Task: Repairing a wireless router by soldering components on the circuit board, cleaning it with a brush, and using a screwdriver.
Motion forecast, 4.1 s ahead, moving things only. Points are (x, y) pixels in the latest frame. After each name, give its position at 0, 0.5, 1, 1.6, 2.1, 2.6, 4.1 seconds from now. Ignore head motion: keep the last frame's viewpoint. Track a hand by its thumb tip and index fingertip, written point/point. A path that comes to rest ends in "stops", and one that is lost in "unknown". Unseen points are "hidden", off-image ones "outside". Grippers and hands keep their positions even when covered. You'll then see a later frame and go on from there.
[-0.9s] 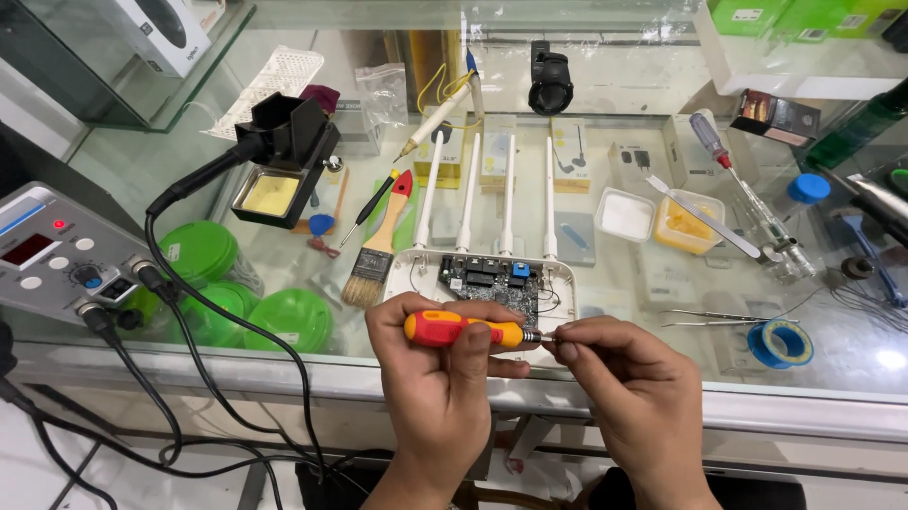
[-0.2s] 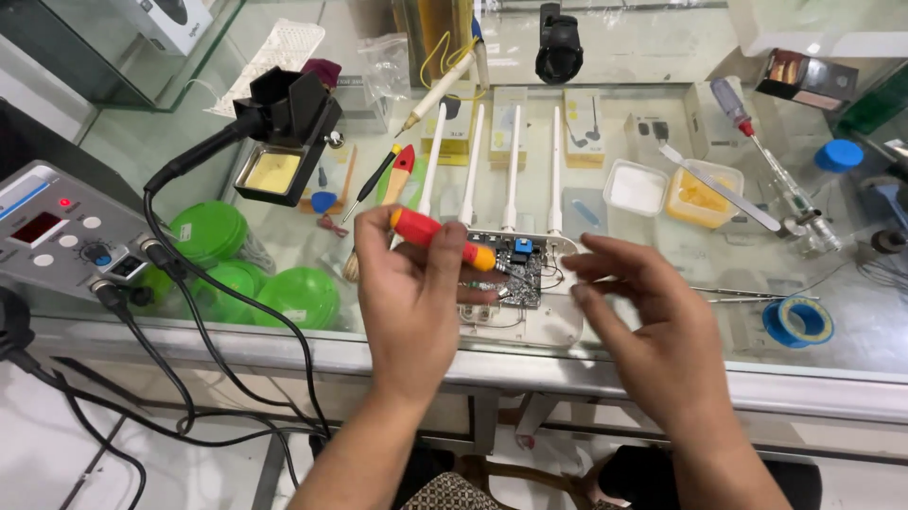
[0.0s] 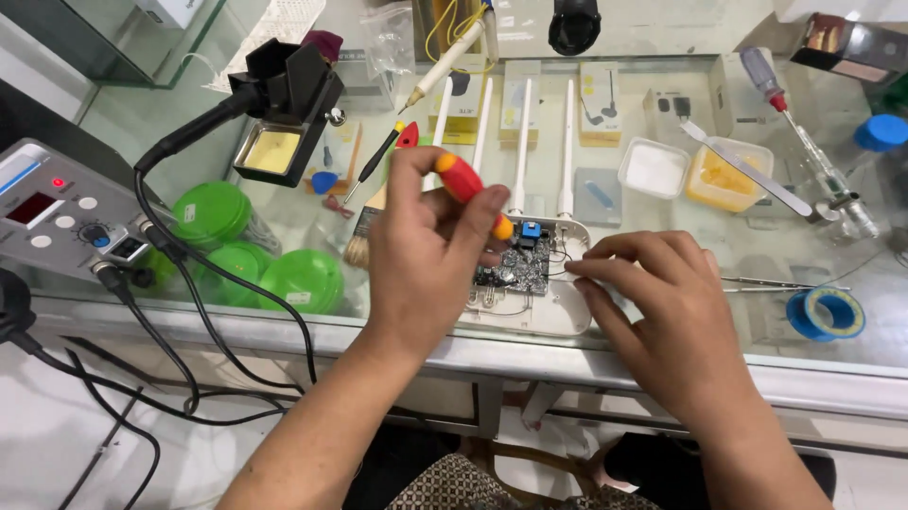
red and orange screwdriver: (480, 203) (514, 219) (515, 219) (514, 219) (519, 220) (540, 232) (547, 224)
left hand: (500, 195)/(459, 179) (534, 217)/(498, 192) (534, 221)/(499, 195) (536, 227)/(502, 197) (543, 229)/(509, 198) (565, 246)/(552, 187) (555, 229)/(562, 189)
right hand: (583, 284)/(574, 269) (565, 314)/(547, 307) (565, 320)/(542, 294) (563, 318)/(542, 288) (563, 317)/(542, 288) (564, 318)/(543, 294) (569, 316)/(551, 300)

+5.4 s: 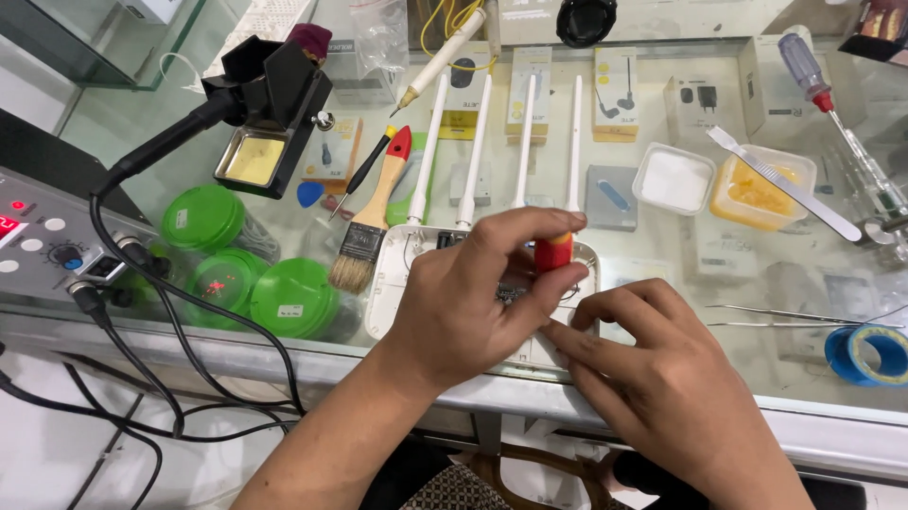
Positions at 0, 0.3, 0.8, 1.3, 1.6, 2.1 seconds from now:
red and orange screwdriver: (552, 259) (507, 244) (466, 244) (457, 251) (465, 247) (471, 228)
left hand: (578, 270)/(560, 221) (530, 251)/(501, 200) (488, 228)/(465, 199) (483, 229)/(458, 201) (495, 233)/(470, 196) (498, 225)/(468, 187)
right hand: (568, 356)/(546, 334) (580, 351)/(552, 323) (545, 326)/(537, 315) (542, 313)/(548, 303) (564, 296)/(549, 291) (551, 283)/(526, 284)

